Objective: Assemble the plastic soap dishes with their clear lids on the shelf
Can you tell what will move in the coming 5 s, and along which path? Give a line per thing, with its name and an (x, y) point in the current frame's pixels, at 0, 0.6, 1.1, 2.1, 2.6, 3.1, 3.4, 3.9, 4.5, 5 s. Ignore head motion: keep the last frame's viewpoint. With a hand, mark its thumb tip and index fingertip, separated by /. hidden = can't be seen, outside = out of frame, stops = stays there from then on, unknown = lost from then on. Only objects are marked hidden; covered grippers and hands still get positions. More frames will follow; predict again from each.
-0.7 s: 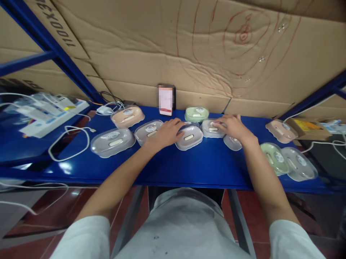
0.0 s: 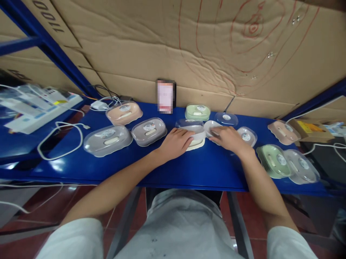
grey soap dish tray: (246, 137) (246, 137) (246, 137) (246, 137) (232, 129) (233, 129) (231, 130) (224, 116) stops
grey soap dish tray: (192, 135) (189, 133) (189, 133) (190, 130) (189, 132) (189, 131) (189, 130) (188, 130) (180, 129) (180, 129)
green soap dish tray: (274, 161) (274, 161) (274, 161) (274, 161) (274, 161) (274, 161) (274, 161) (274, 161) (259, 145) (193, 130)
clear lid with sticker: (246, 135) (246, 135) (246, 135) (246, 135) (236, 128) (240, 127) (255, 123) stops
clear lid with sticker: (198, 110) (197, 109) (206, 104) stops
clear lid with sticker: (276, 159) (276, 159) (276, 159) (276, 159) (276, 159) (276, 159) (276, 159) (276, 159) (261, 142) (200, 112)
left hand: (192, 139)/(194, 135) (189, 142)/(190, 143) (191, 150)/(193, 148) (193, 147)/(189, 148) (195, 149)/(191, 149) (195, 149)/(191, 149) (194, 149)/(192, 148) (195, 149)/(193, 149) (204, 160)/(211, 144) (194, 133)/(195, 121)
right hand: (211, 136)/(210, 131) (202, 118)/(198, 106) (198, 116)/(195, 114) unknown

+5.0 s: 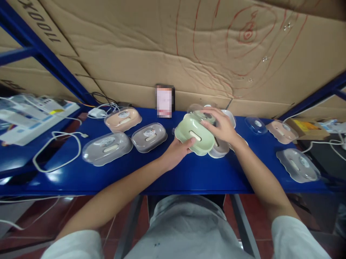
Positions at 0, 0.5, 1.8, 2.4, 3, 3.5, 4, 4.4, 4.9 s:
green soap dish tray: (195, 135) (191, 128) (201, 117) stops
grey soap dish tray: (298, 165) (298, 165) (293, 159) (249, 137) (243, 133) (242, 139) stops
peach soap dish tray: (282, 131) (282, 131) (282, 131) (282, 131) (282, 131) (279, 131) (247, 123) (246, 123) (244, 121)
cream soap dish base: hidden (191, 144) (207, 138) (208, 141) (207, 143) stops
clear lid with sticker: (301, 163) (301, 163) (295, 157) (250, 134) (253, 126) (254, 129) hidden hidden hidden
clear lid with sticker: (284, 129) (284, 129) (284, 129) (284, 129) (284, 129) (281, 128) (250, 120) stops
left hand: (197, 138)/(196, 125) (192, 132)/(187, 119) (199, 152)/(205, 145) (200, 154)/(205, 146) (202, 158)/(208, 150) (202, 159)/(209, 152) stops
right hand: (202, 123)/(199, 114) (196, 139)/(189, 130) (282, 161)/(298, 149) (250, 133)/(251, 126) (249, 134)/(245, 130) (279, 128)/(283, 125) (252, 122)/(252, 118) (248, 125)/(248, 123) (249, 124)/(248, 124)

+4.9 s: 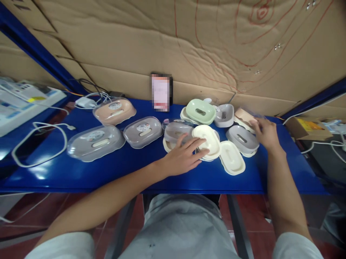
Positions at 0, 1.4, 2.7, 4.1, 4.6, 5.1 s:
peach soap dish tray: (246, 118) (232, 126) (234, 126) stops
grey soap dish tray: (143, 132) (152, 130) (149, 129) stops
grey soap dish tray: (96, 143) (96, 143) (118, 157) (109, 149) stops
peach soap dish tray: (114, 112) (114, 112) (114, 112) (120, 109) (126, 112) (130, 109)
clear lid with sticker: (254, 117) (265, 125) stops
clear lid with sticker: (143, 129) (141, 115) (155, 115) stops
left hand: (201, 159)/(208, 153) (152, 133)/(155, 126) (128, 168)/(126, 159) (122, 121)/(115, 102) (125, 112)/(122, 107) unknown
right hand: (251, 122)/(250, 121) (235, 128)/(231, 121) (232, 131)/(229, 121) (231, 134)/(226, 127) (231, 134)/(226, 127) (230, 135)/(224, 129)

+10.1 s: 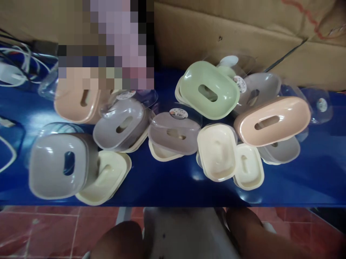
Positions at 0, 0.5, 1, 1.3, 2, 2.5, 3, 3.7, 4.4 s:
grey soap dish tray: hidden hidden hidden hidden (221, 150) (221, 150) (221, 150) (203, 196) (177, 190)
cream soap dish base: (217, 152) (217, 152) (217, 152) (222, 147) (188, 180) (186, 184) (186, 184) (178, 198) (179, 197)

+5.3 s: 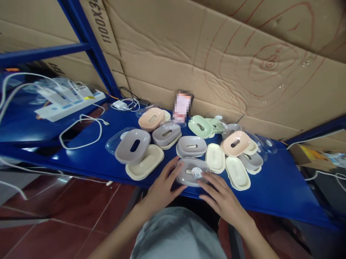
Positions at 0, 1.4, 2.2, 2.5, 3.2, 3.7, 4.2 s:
grey soap dish tray: (193, 173) (242, 176) (285, 180) stops
peach soap dish tray: (236, 143) (236, 143) (229, 145) (226, 152) (196, 173) stops
cream soap dish base: (215, 158) (215, 158) (211, 176) (205, 178) (196, 185) stops
clear lid with sticker: (195, 170) (244, 175) (287, 177) stops
clear lid with sticker: hidden hidden hidden hidden hidden (221, 125) (215, 157)
left hand: (183, 184)/(183, 163) (195, 192)/(203, 176) (210, 200)/(217, 196) (197, 189)/(204, 187) (184, 185)/(190, 179) (184, 186)/(189, 181) (182, 184)/(186, 172)
right hand: (204, 192)/(198, 178) (239, 188)/(256, 176) (225, 156)/(225, 147) (221, 161)/(219, 153) (210, 189)/(199, 179) (220, 134)/(220, 124) (220, 168)/(220, 158)

